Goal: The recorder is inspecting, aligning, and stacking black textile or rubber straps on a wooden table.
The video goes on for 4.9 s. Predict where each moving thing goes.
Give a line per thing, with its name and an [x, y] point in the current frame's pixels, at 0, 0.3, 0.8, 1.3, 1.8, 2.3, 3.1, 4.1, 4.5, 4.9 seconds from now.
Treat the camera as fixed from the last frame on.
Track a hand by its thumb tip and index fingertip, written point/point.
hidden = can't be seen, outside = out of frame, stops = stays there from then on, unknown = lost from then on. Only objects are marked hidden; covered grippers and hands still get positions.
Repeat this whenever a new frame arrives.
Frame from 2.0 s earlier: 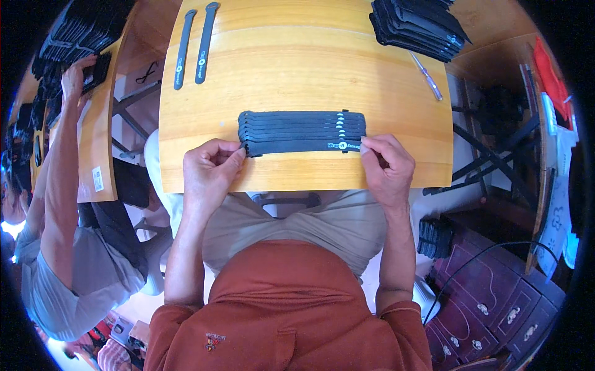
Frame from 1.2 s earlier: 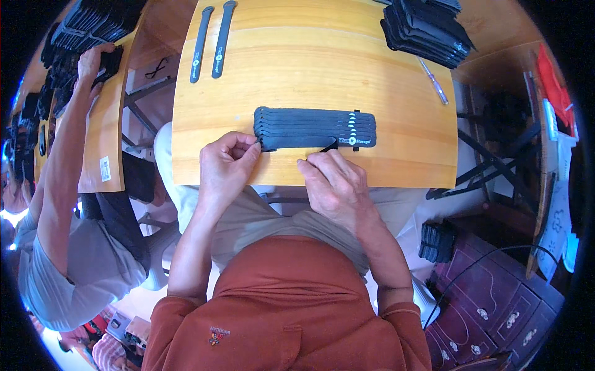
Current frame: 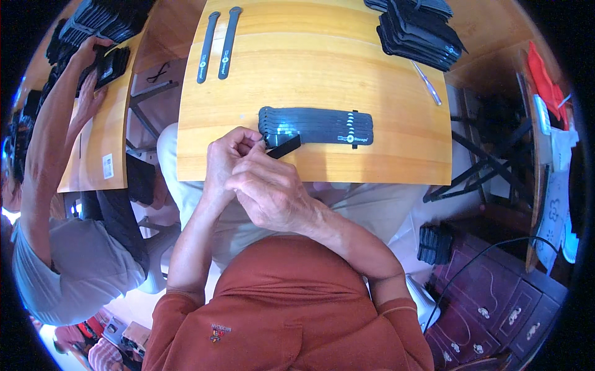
black strap with green logo: [287, 147] [260, 158] [252, 163] [226, 175] [233, 198] [195, 240] [295, 178] [313, 142] stops
left hand: [262, 142]/[258, 144] [261, 142]/[258, 141] [260, 143]/[260, 134] [258, 145]/[264, 134] [253, 147]/[267, 134] [246, 145]/[264, 133] [250, 184]/[257, 176] [261, 144]/[259, 144] [259, 140]/[259, 140] [257, 142]/[259, 138]
right hand: [238, 185]/[233, 186] [216, 214]/[210, 213] [212, 225]/[206, 224] [192, 242]/[180, 240] [231, 245]/[224, 247] [219, 288]/[208, 284] [346, 184]/[348, 181] [370, 144]/[372, 141] stops

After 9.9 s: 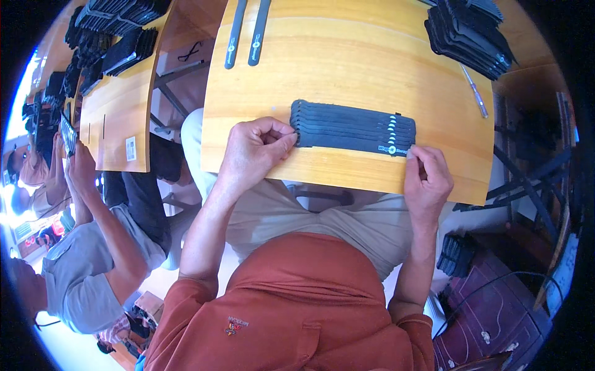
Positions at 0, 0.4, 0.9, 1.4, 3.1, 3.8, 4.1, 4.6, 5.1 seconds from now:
left hand: [293, 137]/[291, 136] [293, 138]/[290, 136] [288, 141]/[286, 135] [339, 192]/[335, 152] [333, 186]/[331, 149] [324, 186]/[329, 148] [323, 184]/[328, 148] [309, 180]/[307, 136] [309, 181]/[308, 137]
right hand: [413, 155]/[414, 149] [414, 155]/[414, 148] [414, 155]/[414, 148] [412, 154]/[413, 148] [409, 156]/[411, 150] [373, 169]/[384, 145] [374, 168]/[383, 145] [376, 170]/[387, 146] [346, 168]/[352, 141]

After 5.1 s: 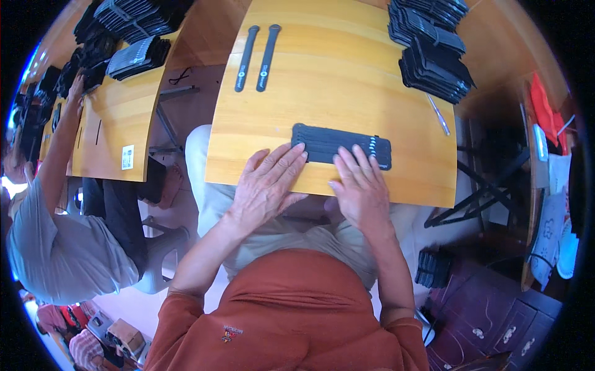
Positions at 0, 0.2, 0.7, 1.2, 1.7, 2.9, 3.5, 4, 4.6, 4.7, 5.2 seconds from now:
black strap with green logo: [268, 58] [268, 58] [269, 55] [305, 64] [293, 180] [341, 163] stops
left hand: [302, 195]/[302, 155] [295, 195]/[292, 153] [301, 198]/[295, 152] [297, 189]/[289, 149] [264, 163]/[271, 168] [288, 159]/[286, 160] stops
right hand: [333, 184]/[338, 159] [352, 180]/[357, 162] [266, 95]/[267, 79] [321, 87]/[318, 83] [346, 224]/[346, 216] [390, 175]/[390, 167] stops

